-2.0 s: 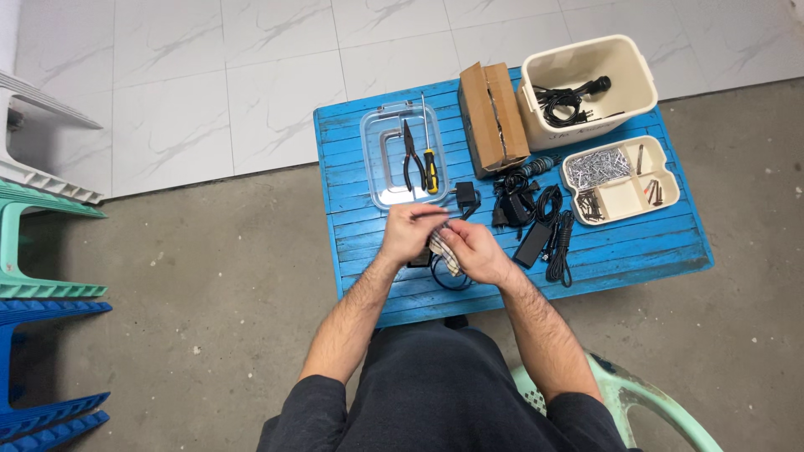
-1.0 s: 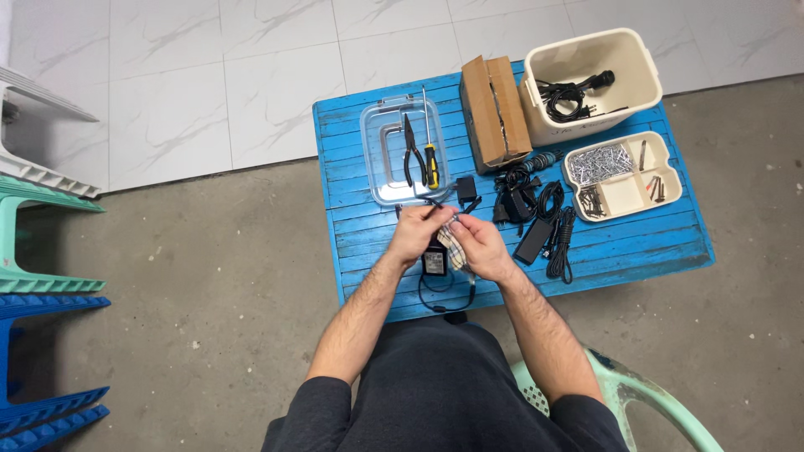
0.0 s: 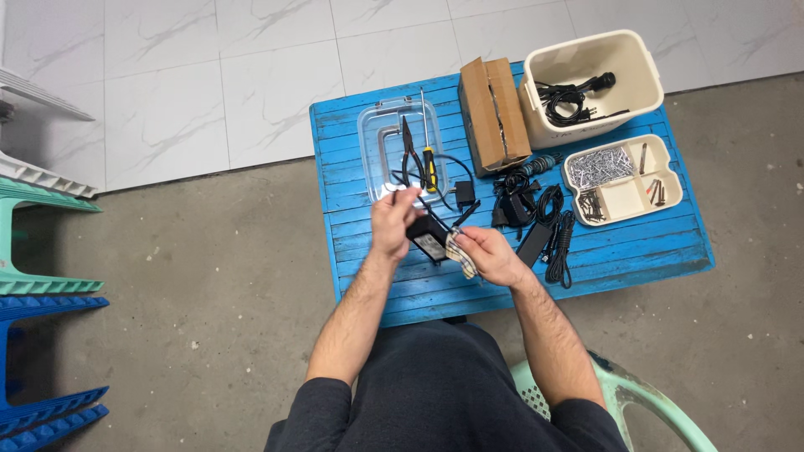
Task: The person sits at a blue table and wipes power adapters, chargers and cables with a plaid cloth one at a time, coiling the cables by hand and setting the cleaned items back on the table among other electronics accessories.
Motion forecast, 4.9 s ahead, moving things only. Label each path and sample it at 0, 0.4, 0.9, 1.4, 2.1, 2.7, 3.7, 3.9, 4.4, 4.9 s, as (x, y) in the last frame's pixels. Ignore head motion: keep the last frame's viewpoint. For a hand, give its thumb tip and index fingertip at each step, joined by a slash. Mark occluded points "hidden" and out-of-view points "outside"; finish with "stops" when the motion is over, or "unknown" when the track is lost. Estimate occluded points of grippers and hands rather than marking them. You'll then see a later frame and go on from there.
black power adapter with white label and cable: (428, 239) (440, 249) (394, 213) (429, 256) (451, 258) (441, 230) (403, 268) (397, 270) (410, 266) (402, 271)
plaid cloth: (461, 254) (464, 228) (479, 256) (476, 265) (478, 263) (487, 267) (482, 250) (506, 235) (465, 233) (531, 227)
left hand: (413, 192)/(421, 193) (451, 209)/(456, 210) (370, 167)/(378, 168) (447, 221)/(450, 211) (464, 248)/(463, 246) (434, 240)/(435, 234) (442, 232)/(438, 235) (438, 230)/(435, 233) (438, 220)/(442, 221) (440, 230)/(438, 231)
right hand: (460, 240)/(455, 251) (477, 218)/(465, 218) (475, 238)/(468, 248) (475, 242)/(467, 255) (475, 246)/(471, 259) (493, 249)/(483, 257) (486, 242)/(478, 245) (524, 228)/(510, 220) (468, 234)/(465, 220) (544, 226)/(536, 208)

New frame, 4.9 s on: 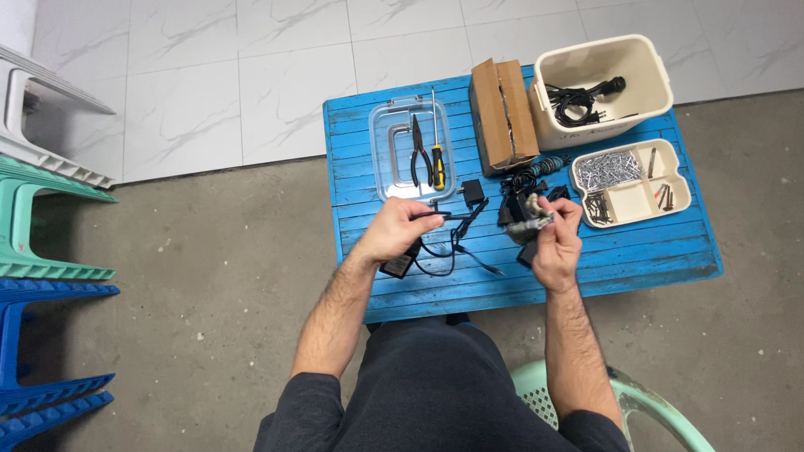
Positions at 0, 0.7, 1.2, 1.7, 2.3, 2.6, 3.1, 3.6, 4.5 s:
black power adapter with white label and cable: (401, 261) (380, 251) (409, 260) (435, 259) (431, 217) (455, 243) (455, 236) (446, 234) (448, 230)
plaid cloth: (530, 222) (496, 244) (505, 238) (451, 240) (446, 240) (478, 222) (474, 233) (488, 232) (493, 246)
left hand: (439, 221)/(438, 223) (384, 198)/(389, 205) (421, 217)/(417, 218) (445, 199)/(443, 208) (428, 187)/(429, 200) (455, 205)/(459, 210) (455, 205)/(458, 211) (429, 191)/(436, 197) (416, 185)/(425, 192)
right hand: (543, 222)/(536, 204) (497, 231)/(494, 228) (510, 216)/(496, 216) (461, 227)/(449, 224) (471, 243)/(456, 256) (498, 224)/(478, 224) (467, 249)/(474, 225) (514, 220)/(484, 213) (503, 245)/(480, 234)

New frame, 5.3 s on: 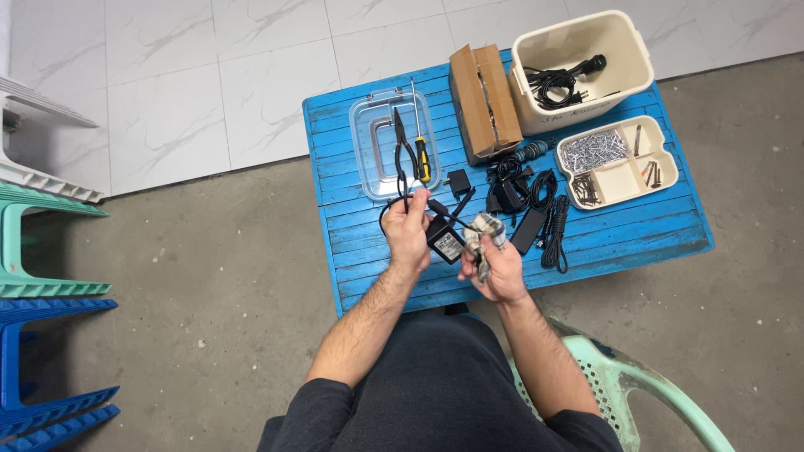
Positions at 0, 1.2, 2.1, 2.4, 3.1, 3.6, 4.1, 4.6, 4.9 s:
black power adapter with white label and cable: (445, 240) (449, 264) (451, 270) (420, 282) (384, 283) (356, 262) (368, 255) (392, 256) (366, 256)
plaid cloth: (484, 239) (462, 218) (472, 232) (504, 217) (488, 249) stops
left hand: (420, 192)/(428, 202) (448, 208)/(455, 213) (457, 217)/(464, 223) (438, 219)/(450, 234) (384, 237)/(388, 257) (310, 233)/(317, 251) (364, 231)/(383, 242) (374, 237)/(364, 260) (304, 204)/(311, 218)
right hand: (489, 236)/(471, 242) (476, 231)/(462, 220) (469, 231)/(460, 231) (504, 210)/(494, 211) (442, 242)/(465, 198) (403, 261)/(397, 248) (377, 275)/(380, 267) (418, 260)/(434, 247) (458, 222)/(471, 217)

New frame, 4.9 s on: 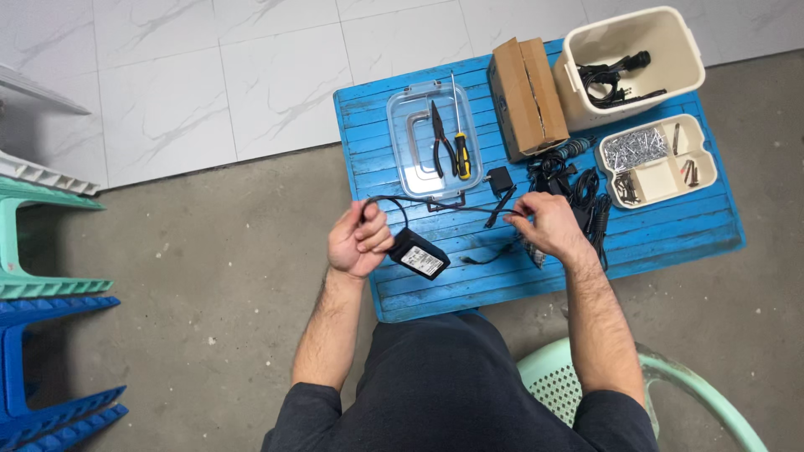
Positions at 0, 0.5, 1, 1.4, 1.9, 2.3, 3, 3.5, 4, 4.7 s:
black power adapter with white label and cable: (418, 255) (428, 237) (483, 267) (492, 264) (471, 272) (493, 258) (485, 245) (467, 218) (477, 241) (471, 238)
left hand: (357, 202)/(368, 217) (382, 208)/(397, 212) (466, 208)/(477, 236) (463, 200)/(470, 229) (481, 212)/(478, 237) (479, 224)/(493, 240) (445, 183)/(463, 197) (460, 191)/(473, 166) (463, 173)/(478, 209) (473, 195)/(482, 224)
right hand: (507, 219)/(521, 213) (518, 222)/(517, 221) (501, 211)/(494, 203) (501, 202)/(499, 213) (507, 220)/(499, 206) (498, 207)/(492, 216) (498, 184)/(494, 188) (500, 243)/(505, 232) (514, 178)/(489, 192) (491, 208)/(477, 214)

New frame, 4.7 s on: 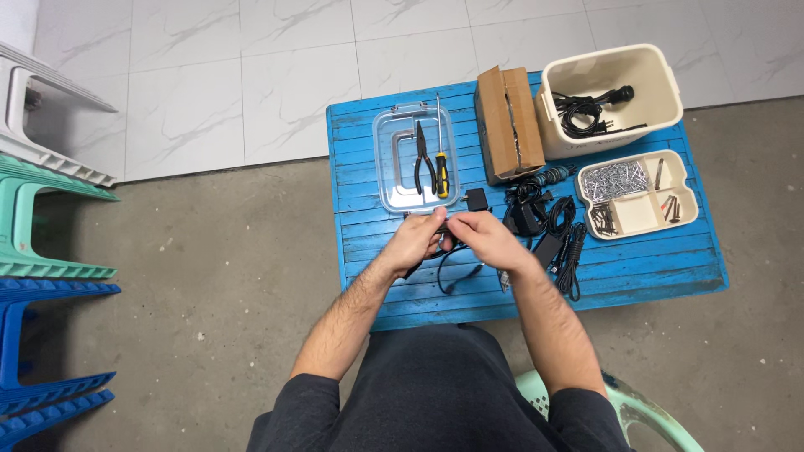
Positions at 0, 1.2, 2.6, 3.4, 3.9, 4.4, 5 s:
black power adapter with white label and cable: (433, 251) (424, 270) (449, 257) (429, 270) (441, 280) (439, 273) (442, 235)
left hand: (438, 210)/(446, 239) (371, 197)/(406, 219) (436, 236)/(448, 243) (407, 213)/(405, 234) (427, 224)/(422, 246) (427, 219)/(430, 242) (440, 227)/(446, 231)
right hand: (453, 223)/(442, 229) (478, 226)/(474, 218) (454, 234)/(450, 231) (472, 247)/(475, 242) (460, 223)/(451, 230) (463, 232)/(444, 242) (446, 250)/(439, 226)

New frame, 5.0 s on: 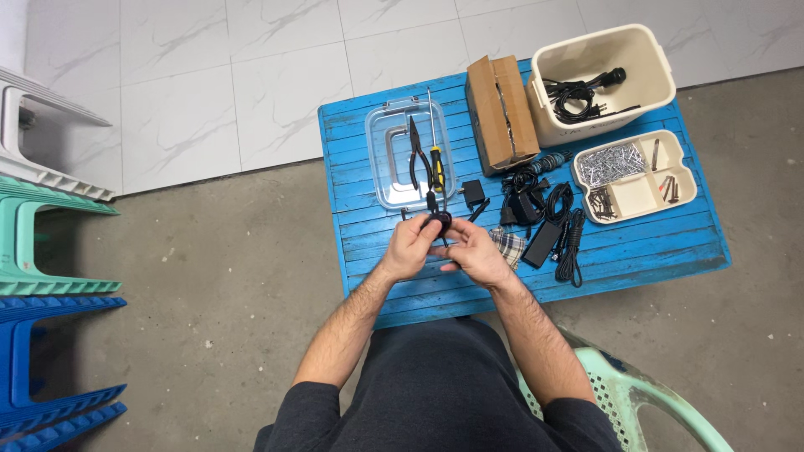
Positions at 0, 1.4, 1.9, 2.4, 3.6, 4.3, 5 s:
black power adapter with white label and cable: (438, 232) (440, 244) (446, 226) (457, 221) (456, 232) (461, 229) (453, 237)
left hand: (435, 224)/(442, 228) (408, 201)/(411, 219) (443, 218)/(450, 219) (449, 208)/(442, 199) (450, 219)/(453, 214) (458, 209)/(463, 208) (452, 212)/(459, 206)
right hand: (443, 247)/(436, 224) (450, 233)/(450, 215) (451, 229)/(454, 211) (469, 220)/(476, 204) (464, 230)/(482, 198) (476, 219)/(471, 214) (456, 232)/(457, 226)

